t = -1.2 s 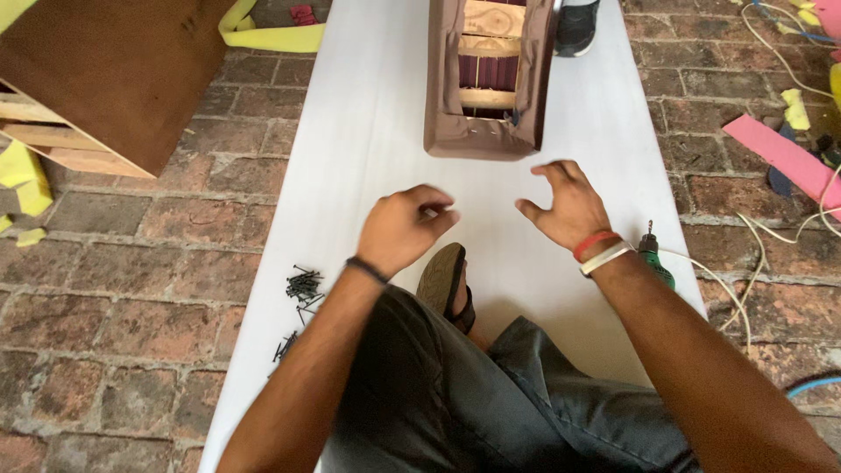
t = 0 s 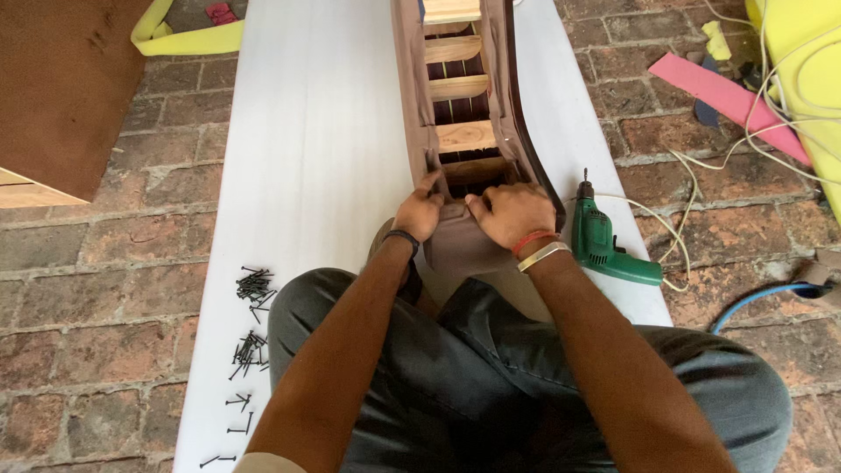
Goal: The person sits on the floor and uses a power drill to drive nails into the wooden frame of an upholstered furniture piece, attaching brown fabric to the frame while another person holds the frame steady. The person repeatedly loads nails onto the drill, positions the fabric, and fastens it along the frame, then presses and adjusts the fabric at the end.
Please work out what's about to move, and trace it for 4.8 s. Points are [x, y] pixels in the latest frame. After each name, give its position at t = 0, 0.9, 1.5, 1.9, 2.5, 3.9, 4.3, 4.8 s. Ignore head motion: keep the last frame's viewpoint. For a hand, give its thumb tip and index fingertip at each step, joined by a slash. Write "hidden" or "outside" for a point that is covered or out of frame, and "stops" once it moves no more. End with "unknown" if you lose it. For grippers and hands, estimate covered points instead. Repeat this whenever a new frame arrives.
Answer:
left hand: [437, 197]/[437, 176] [437, 201]/[415, 172] [437, 201]/[409, 182] [451, 203]/[453, 170] [450, 201]/[445, 187] [433, 197]/[399, 173] stops
right hand: [469, 199]/[491, 210] [530, 188]/[520, 181] [520, 196]/[525, 178] [514, 191]/[505, 181] [529, 182]/[511, 184] [546, 176]/[521, 181] stops

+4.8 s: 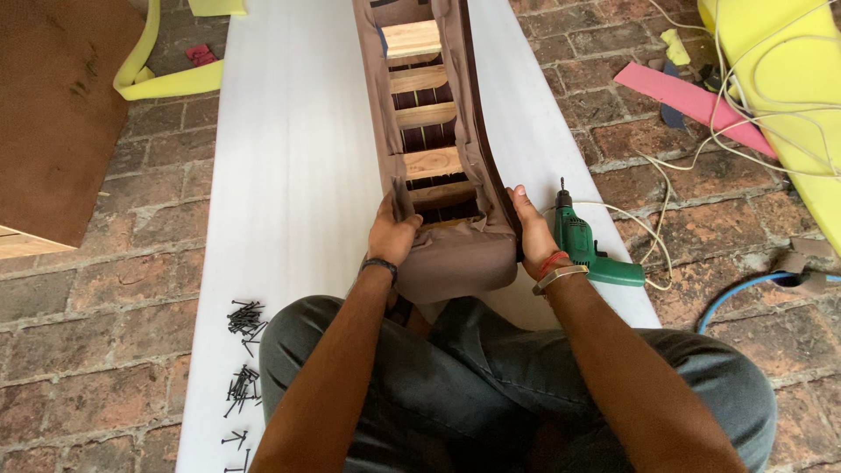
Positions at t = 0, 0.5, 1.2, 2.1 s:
left hand: [418, 216]/[386, 191] [418, 212]/[388, 192] [407, 197]/[387, 192] [429, 216]/[396, 189]
right hand: [522, 186]/[502, 191] [526, 183]/[504, 189] [531, 180]/[504, 186] [530, 186]/[518, 185]

